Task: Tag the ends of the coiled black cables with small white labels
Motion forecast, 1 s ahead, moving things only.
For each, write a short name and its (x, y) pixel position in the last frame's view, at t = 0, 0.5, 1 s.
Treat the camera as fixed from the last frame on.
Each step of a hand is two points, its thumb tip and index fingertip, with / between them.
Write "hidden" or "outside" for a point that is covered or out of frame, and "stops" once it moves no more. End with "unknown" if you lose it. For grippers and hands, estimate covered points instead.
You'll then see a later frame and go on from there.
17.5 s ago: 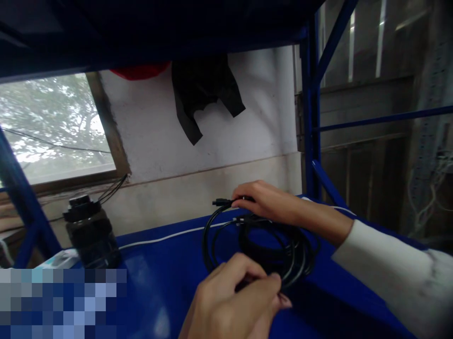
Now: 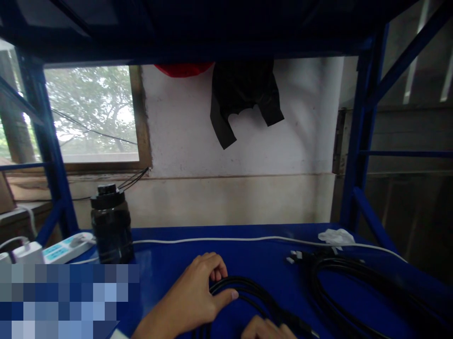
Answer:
coiled black cable: (244, 306) (225, 294) (217, 267)
left hand: (235, 297)/(227, 283) (232, 297)/(222, 292) (220, 263)/(217, 251)

